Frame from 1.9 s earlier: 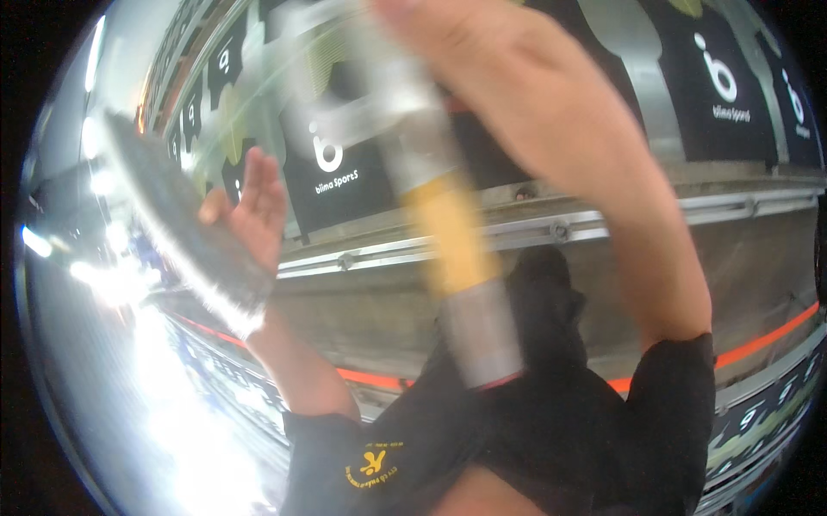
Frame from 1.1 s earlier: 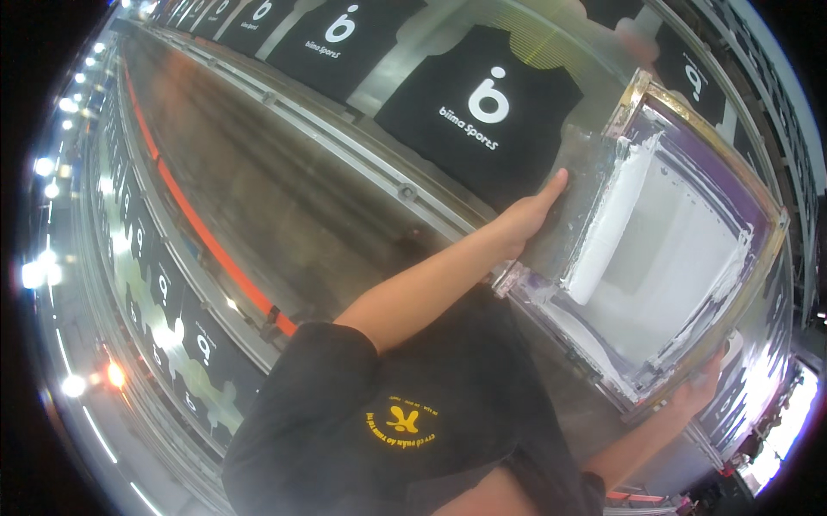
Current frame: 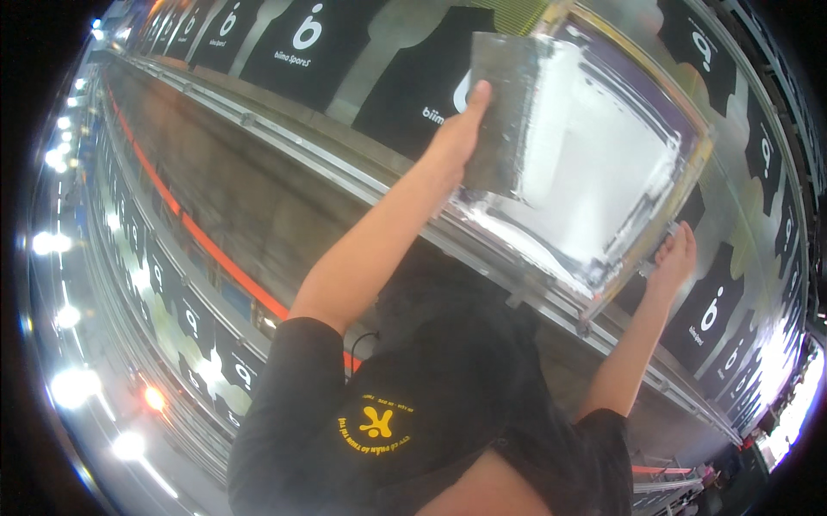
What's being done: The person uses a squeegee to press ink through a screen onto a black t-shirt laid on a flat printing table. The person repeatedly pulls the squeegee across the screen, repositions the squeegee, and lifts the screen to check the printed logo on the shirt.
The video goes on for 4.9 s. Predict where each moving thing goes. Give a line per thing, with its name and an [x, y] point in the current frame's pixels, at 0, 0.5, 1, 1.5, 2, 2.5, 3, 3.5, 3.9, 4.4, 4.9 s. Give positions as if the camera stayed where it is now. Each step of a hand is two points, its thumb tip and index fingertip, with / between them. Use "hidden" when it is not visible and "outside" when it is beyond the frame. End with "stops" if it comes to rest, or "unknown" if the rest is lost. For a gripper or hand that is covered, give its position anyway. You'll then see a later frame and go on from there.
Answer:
gray squeegee: [514, 119] [412, 111] [442, 72] [615, 126] [614, 109] [566, 181] [514, 212] [501, 208] [491, 259] [625, 109] [530, 219]
screen printing frame with white ink: [594, 168] [511, 147] [491, 134] [563, 168] stops
left hand: [481, 87]/[497, 118] [381, 87]/[409, 104] [430, 74]/[418, 72] [606, 132]/[600, 105] [599, 117]/[588, 85] [546, 175]/[538, 156] [492, 204]/[496, 193] [471, 197]/[486, 188] [449, 245]/[473, 230] [607, 110]/[598, 85] [503, 213]/[503, 197]
right hand: [681, 230]/[682, 224] [614, 204]/[613, 203] [577, 178]/[592, 181] [623, 240]/[633, 243] [614, 134]/[633, 134] [570, 196]/[592, 206] [528, 235]/[544, 234] [529, 235]/[533, 237] [514, 283]/[527, 280] [627, 127]/[645, 132] [537, 242]/[559, 236]

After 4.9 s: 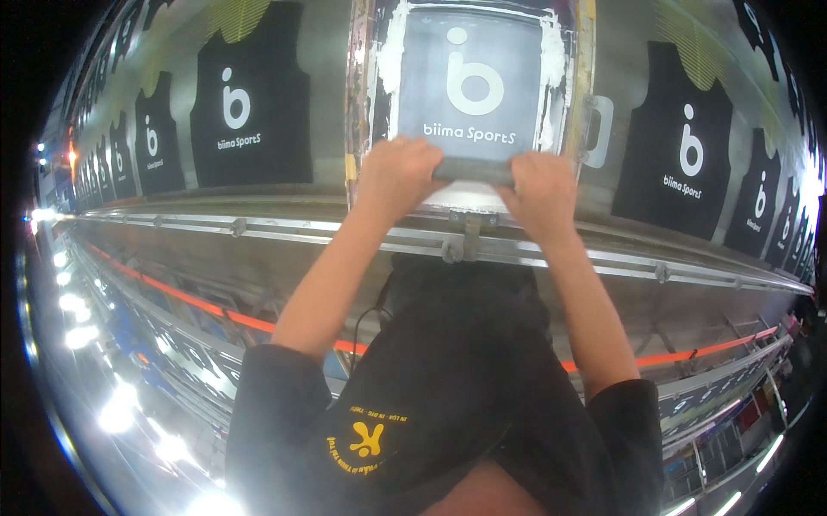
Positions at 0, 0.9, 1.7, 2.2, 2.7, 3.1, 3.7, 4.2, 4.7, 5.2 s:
gray squeegee: [473, 169] [479, 75] [472, 160] [364, 168] [245, 169] [239, 43] [243, 42] [242, 183] [245, 57] [243, 116]
screen printing frame with white ink: [470, 88] [470, 88] [474, 94] [361, 86] [242, 102] [231, 108] stops
left hand: [444, 180]/[430, 169] [470, 95]/[436, 69] [432, 170]/[444, 155] [342, 186]/[346, 159] [228, 184]/[227, 164] [230, 53]/[225, 45] [231, 59]/[227, 50] [232, 192]/[227, 183] [232, 76]/[229, 59] [235, 126]/[228, 119]
right hand: [496, 185]/[512, 167] [611, 94]/[615, 102] [619, 90]/[623, 88] [528, 60]/[535, 53] [338, 76]/[352, 67] [329, 83]/[350, 73] [252, 51]/[272, 36] [264, 196]/[254, 186] [250, 65]/[269, 48] [251, 123]/[259, 111]

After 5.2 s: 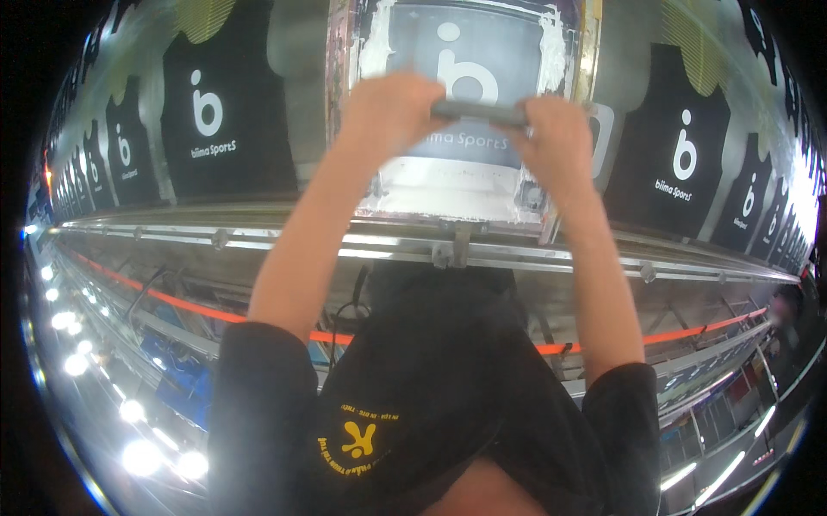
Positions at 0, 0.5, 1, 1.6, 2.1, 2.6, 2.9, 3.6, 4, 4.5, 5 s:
gray squeegee: [476, 112] [487, 159] [500, 45] [476, 89] [406, 199] [226, 177] [209, 117] [218, 13] [227, 145] [220, 178] [230, 26]
screen printing frame with white ink: [463, 93] [463, 93] [463, 93] [470, 93] [400, 86] [229, 86] [229, 101] stops
left hand: [447, 120]/[429, 106] [465, 183]/[439, 156] [472, 62]/[458, 27] [442, 100]/[447, 79] [372, 213]/[382, 190] [206, 191]/[205, 174] [197, 129]/[195, 120] [205, 28]/[204, 16] [220, 153]/[211, 143] [213, 186]/[200, 176] [214, 48]/[211, 36]
right hand: [495, 128]/[525, 120] [499, 185]/[534, 176] [617, 105]/[622, 108] [617, 90]/[612, 89] [589, 61]/[584, 59] [309, 62]/[322, 59] [315, 69]/[331, 62] [228, 19]/outside [242, 151]/[236, 139] [236, 188]/[232, 175] [237, 34]/[258, 20]

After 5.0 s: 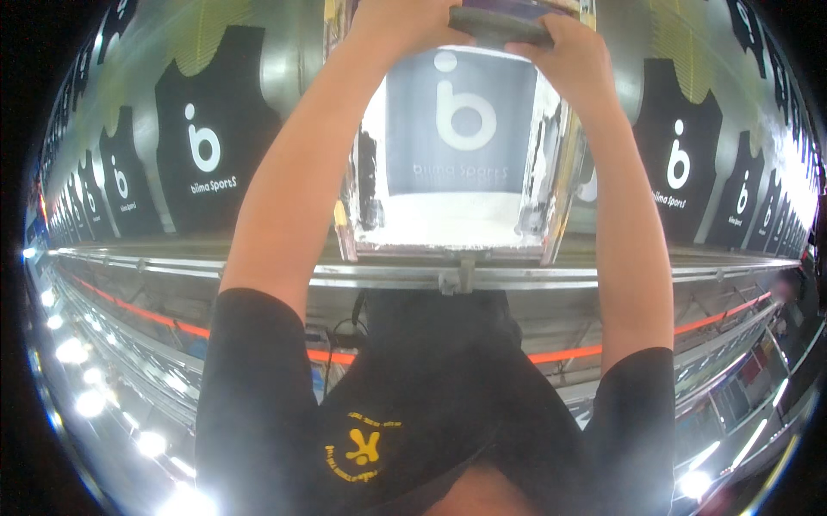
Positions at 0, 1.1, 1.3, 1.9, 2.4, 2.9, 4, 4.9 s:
gray squeegee: [496, 27] [484, 118] [498, 28] [457, 228] [314, 211] [216, 214] [204, 92] [206, 166]
screen printing frame with white ink: [460, 126] [460, 126] [467, 125] [468, 121] [307, 111] [218, 136] [207, 144] [207, 144]
left hand: [464, 44]/[441, 23] [464, 146]/[444, 111] [473, 46]/[456, 19] [424, 240]/[438, 223] [278, 227]/[284, 207] [192, 228]/[191, 211] [197, 105]/[189, 95] [199, 177]/[187, 163]
right hand: [510, 45]/[540, 41] [598, 130]/[597, 133] [603, 125]/[602, 127] [614, 101]/[609, 103] [444, 73]/[447, 74] [287, 104]/[307, 101] [218, 101]/[234, 83] [214, 181]/[226, 165]

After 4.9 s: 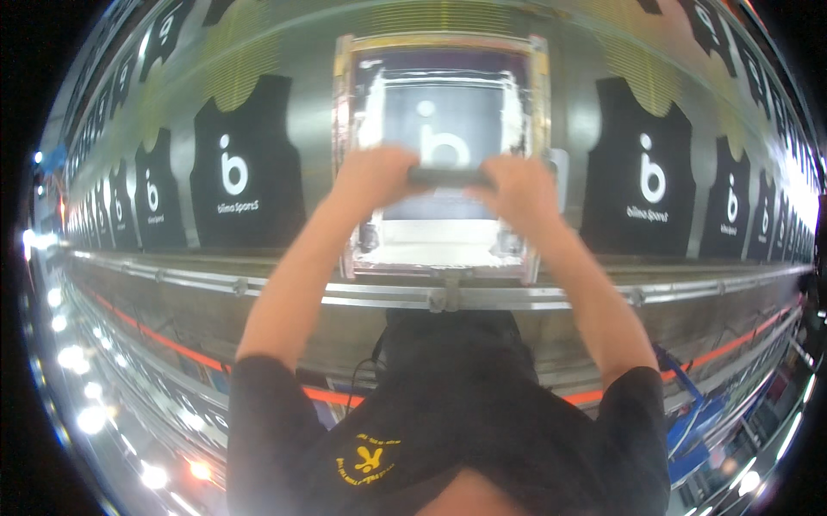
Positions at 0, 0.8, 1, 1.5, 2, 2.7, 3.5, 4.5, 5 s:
gray squeegee: [450, 178] [448, 225] [442, 210] [460, 107] [456, 148] [319, 242] [230, 253] [220, 259] [224, 258]
screen printing frame with white ink: [442, 157] [442, 157] [442, 157] [442, 157] [446, 159] [316, 154] [243, 161] [250, 163] [250, 163]
left hand: [429, 191]/[404, 174] [429, 236]/[407, 222] [426, 234]/[408, 215] [441, 119]/[428, 95] [433, 161]/[430, 139] [298, 256]/[302, 235] [210, 267]/[220, 243] stops
right hand: [468, 194]/[487, 180] [466, 239]/[487, 221] [453, 229]/[486, 214] [578, 136]/[583, 143] [564, 132]/[564, 139] [422, 120]/[428, 121] [270, 173]/[290, 157] [470, 103]/[451, 101] [413, 128]/[415, 113]

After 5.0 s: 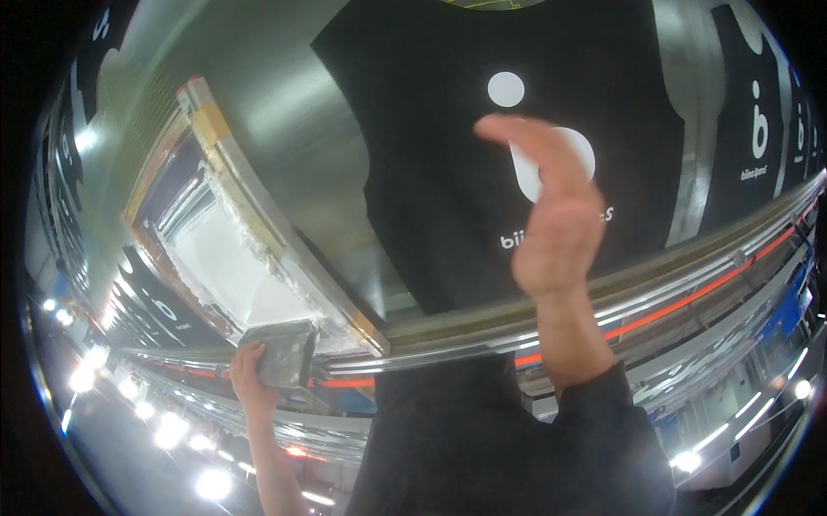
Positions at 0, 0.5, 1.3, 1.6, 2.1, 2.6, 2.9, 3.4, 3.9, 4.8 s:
gray squeegee: [277, 355] [286, 337] [285, 340] [340, 341] [510, 304] [509, 265] [483, 24] [503, 71] [529, 302] [509, 146]
screen printing frame with white ink: [233, 239] [233, 239] [234, 258] [248, 285] [462, 184] [490, 201] stops
left hand: [265, 375]/[261, 348] [274, 361]/[271, 341] [281, 355]/[269, 346] [334, 354]/[318, 345] [465, 325]/[474, 309] [476, 284]/[462, 277] [446, 60]/[386, 44] [463, 108]/[414, 90] [491, 318]/[499, 316] [478, 174]/[432, 155]
right hand: [525, 208]/[490, 127] [280, 261]/[300, 209] [275, 223]/[295, 196] [327, 207]/[369, 155] [658, 113]/[658, 96] [631, 113]/[642, 95] [671, 100]/[701, 70] [531, 101]/[586, 66] [569, 304]/[572, 302] [537, 166]/[586, 140]

